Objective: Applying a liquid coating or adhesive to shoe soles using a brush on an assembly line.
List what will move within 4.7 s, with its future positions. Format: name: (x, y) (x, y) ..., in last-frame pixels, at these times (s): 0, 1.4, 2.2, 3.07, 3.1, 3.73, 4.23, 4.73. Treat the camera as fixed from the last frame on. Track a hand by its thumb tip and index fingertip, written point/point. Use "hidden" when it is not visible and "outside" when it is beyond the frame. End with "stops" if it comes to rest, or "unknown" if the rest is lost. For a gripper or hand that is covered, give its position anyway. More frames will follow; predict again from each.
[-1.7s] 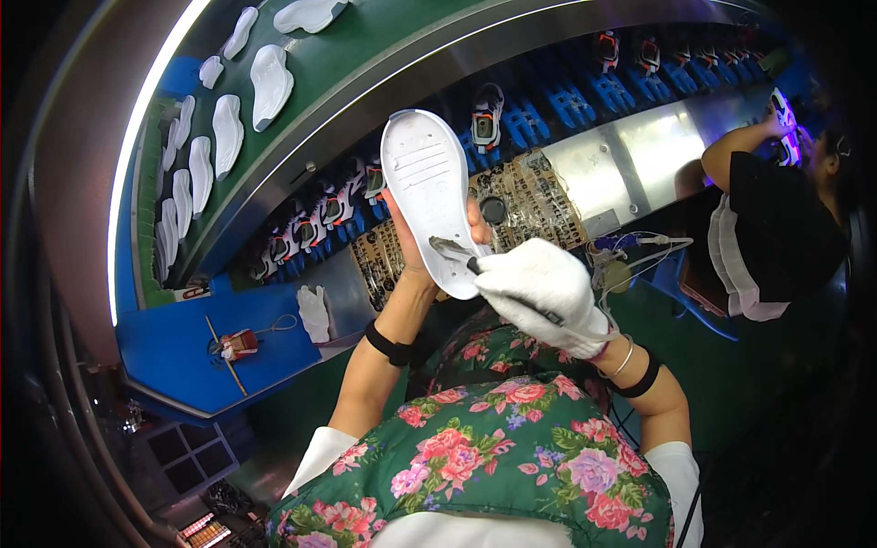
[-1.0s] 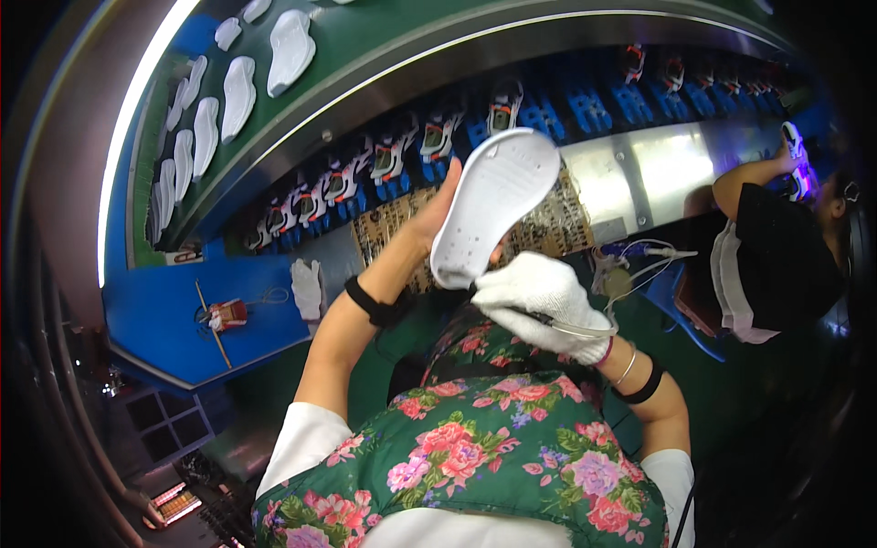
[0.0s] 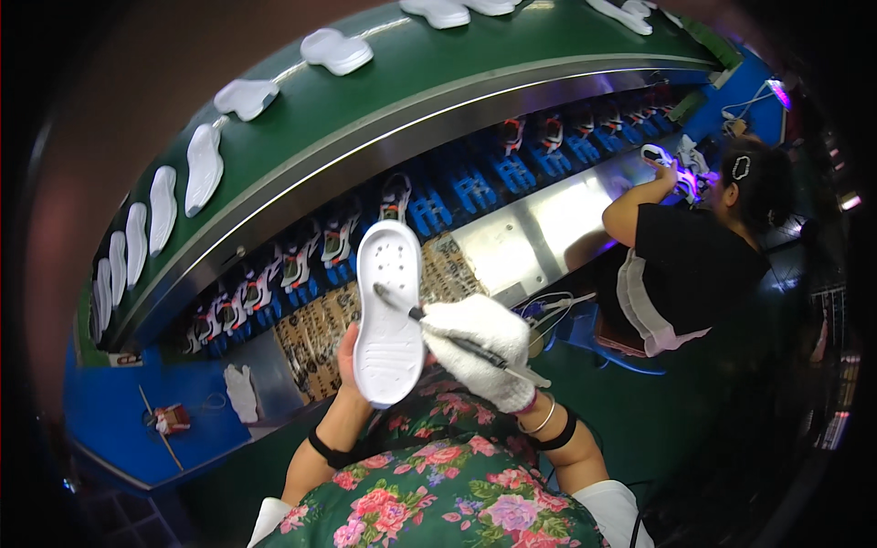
black-handled glue brush: (418, 314) (397, 318) (398, 368) (399, 354) (397, 374) (432, 250) (476, 290) (479, 305)
white shoe sole: (389, 312) (372, 269) (379, 261) (389, 253) (388, 253) (406, 293) (246, 181) hidden
left hand: (341, 323)/(394, 304) (336, 274)/(405, 248) (328, 267)/(403, 248) (339, 255)/(412, 242) (339, 253)/(411, 242) (361, 286)/(419, 277) (195, 183)/(253, 147) (180, 111)/(208, 103)
right hand: (433, 336)/(434, 318) (416, 345)/(408, 337) (421, 383)/(414, 371) (422, 379)/(417, 368) (420, 385)/(414, 372) (445, 279)/(441, 267) (495, 296)/(491, 278) (495, 307)/(491, 293)

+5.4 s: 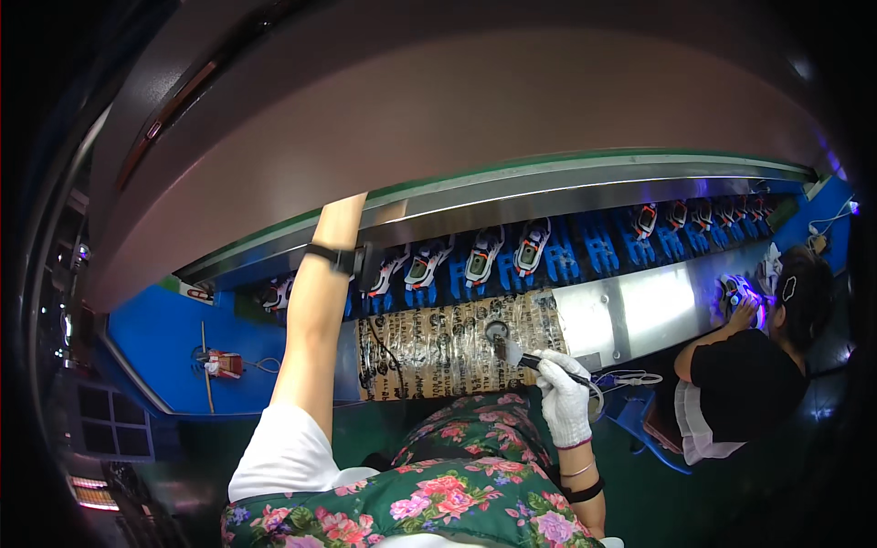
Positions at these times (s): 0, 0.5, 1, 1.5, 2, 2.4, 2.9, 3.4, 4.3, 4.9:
black-handled glue brush: (530, 362) (517, 362) (540, 367) (558, 348) (523, 346) (539, 345) (544, 319) (539, 341) (516, 385) (502, 404)
white shoe sole: hidden hidden (468, 128) (408, 217) (493, 399) (527, 356) (535, 347) (531, 348) (531, 345) (522, 327)
left hand: (330, 123)/(368, 118) (457, 136)/(448, 123) (456, 137)/(450, 133) (304, 221)/(295, 198) (456, 341)/(493, 355) (452, 321)/(526, 349) (473, 318)/(538, 315) (471, 319)/(535, 318) (464, 314)/(539, 327) (448, 298)/(523, 326)
right hand: (546, 365)/(547, 353) (531, 368)/(532, 355) (554, 372)/(554, 361) (572, 354)/(573, 342) (537, 363)/(534, 345) (550, 363)/(552, 346) (542, 365)/(543, 343) (542, 382)/(546, 357) (532, 415)/(530, 400) (517, 429)/(513, 414)

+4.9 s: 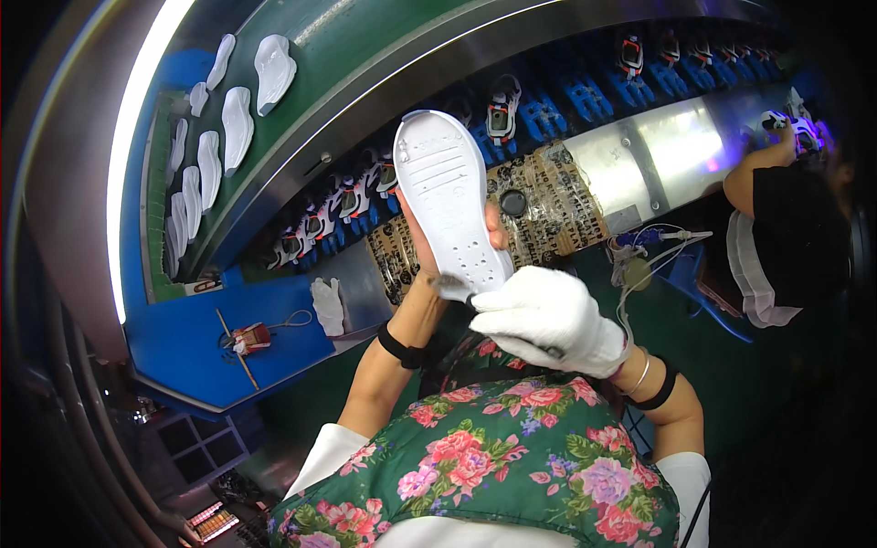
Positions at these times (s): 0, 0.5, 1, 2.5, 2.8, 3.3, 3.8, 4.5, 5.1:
black-handled glue brush: (474, 300) (480, 285) (487, 315) (487, 243) (488, 242) (511, 226) (487, 300) (501, 326) (515, 271)
white shoe sole: (449, 203) (466, 205) (490, 223) (499, 225) (488, 205) (459, 192) (455, 178) (483, 165) (506, 153)
left hand: (391, 193)/(485, 198) (407, 173)/(499, 173) (444, 173)/(526, 202) (464, 228)/(520, 211) (455, 207)/(518, 184) (414, 199)/(488, 160) (405, 185)/(480, 147) (417, 178)/(515, 151) (431, 157)/(546, 162)
right hand: (502, 326)/(486, 311) (501, 322)/(488, 310) (507, 318)/(498, 310) (524, 276)/(511, 255) (519, 275)/(506, 258) (534, 263)/(528, 244) (513, 324)/(503, 316) (528, 340)/(519, 327) (536, 303)/(531, 291)

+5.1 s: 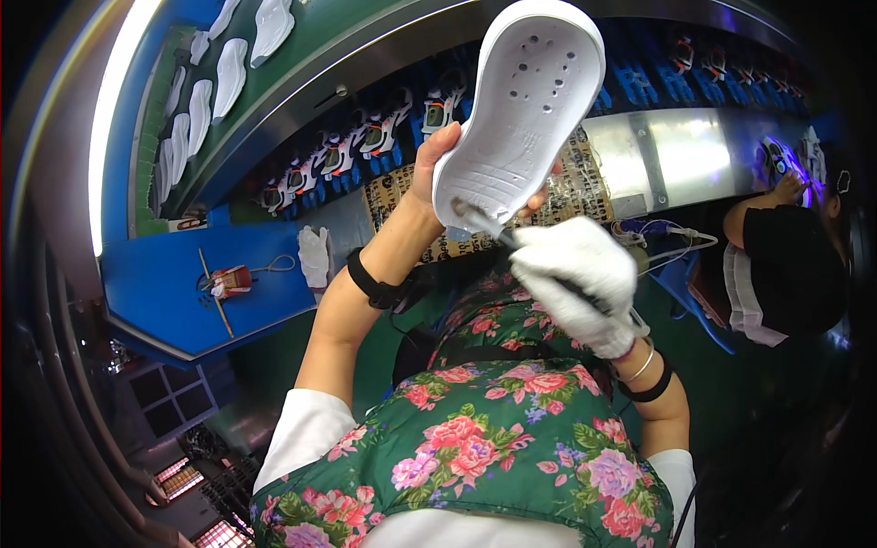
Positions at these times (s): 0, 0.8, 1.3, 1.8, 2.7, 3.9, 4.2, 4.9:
black-handled glue brush: (508, 238) (529, 169) (583, 209) (582, 216) (590, 209) (632, 207) stops
white shoe sole: (515, 121) (489, 155) outside outside stops
left hand: (439, 112)/(553, 137) (436, 143)/(502, 142) (278, 21)/outside outside outside outside outside outside
right hand: (525, 274)/(523, 261) (544, 213)/(531, 187) (603, 221)/(602, 204) (595, 223)/(595, 208) (603, 217)/(603, 204) (641, 216)/(642, 207) stops

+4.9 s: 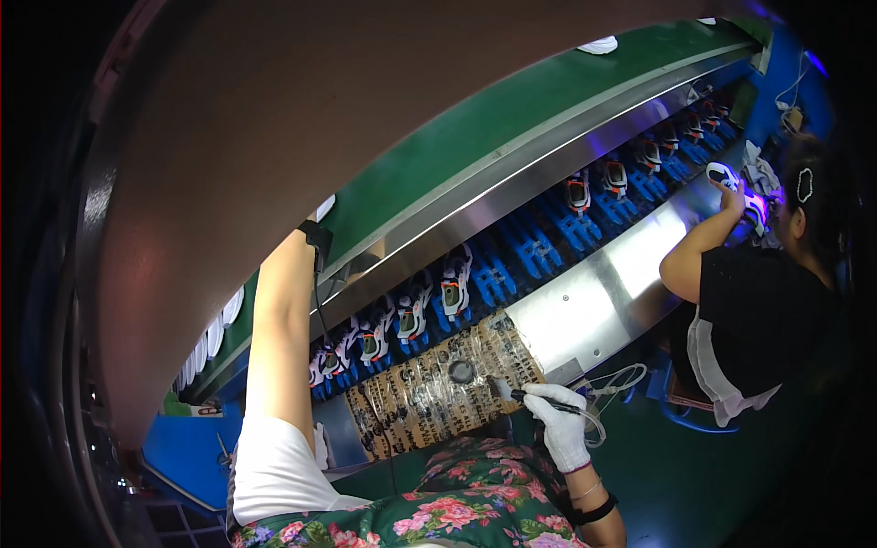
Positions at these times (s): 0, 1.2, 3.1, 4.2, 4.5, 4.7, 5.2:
black-handled glue brush: (518, 395) (508, 386) (500, 390) (514, 386) (539, 382) (539, 378) (549, 377)
white shoe sole: (325, 208) hidden hidden (299, 206) stops
white shoe sole: hidden hidden hidden (459, 70) (470, 85) (477, 89) hidden
left hand: (349, 152)/(336, 136) (339, 146)/(326, 140) (431, 145)/(413, 133) (462, 85)/(451, 50) (481, 101)/(466, 78) (481, 115)/(467, 96) (449, 46)/(451, 21)
right hand: (529, 401)/(530, 391) (518, 393)/(519, 382) (509, 396)/(509, 386) (525, 393)/(525, 383) (548, 388)/(549, 379) (550, 384)/(549, 375) (554, 383)/(554, 374)

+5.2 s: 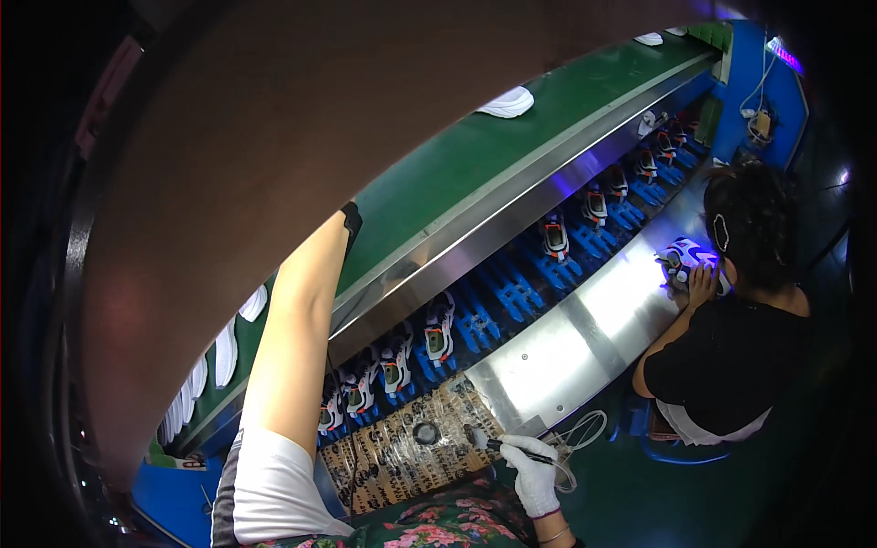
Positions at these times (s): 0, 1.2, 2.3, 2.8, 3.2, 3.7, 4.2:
black-handled glue brush: (495, 445) (474, 423) (482, 414) (482, 436) (481, 447) (473, 454) (463, 456)
white shoe sole: hidden hidden hidden (348, 184) (354, 193) (362, 199) (368, 221)
left hand: (386, 118)/(386, 90) (274, 116)/(276, 95) (351, 142)/(338, 146) (391, 215)/(377, 209) (382, 229)/(370, 193) (388, 243)/(381, 210) (297, 302)/(285, 289)
right hand: (499, 450)/(500, 442) (485, 432)/(482, 426) (492, 422)/(492, 412) (496, 444)/(495, 432) (495, 453)/(494, 441) (485, 457)/(484, 446) (477, 458)/(476, 446)

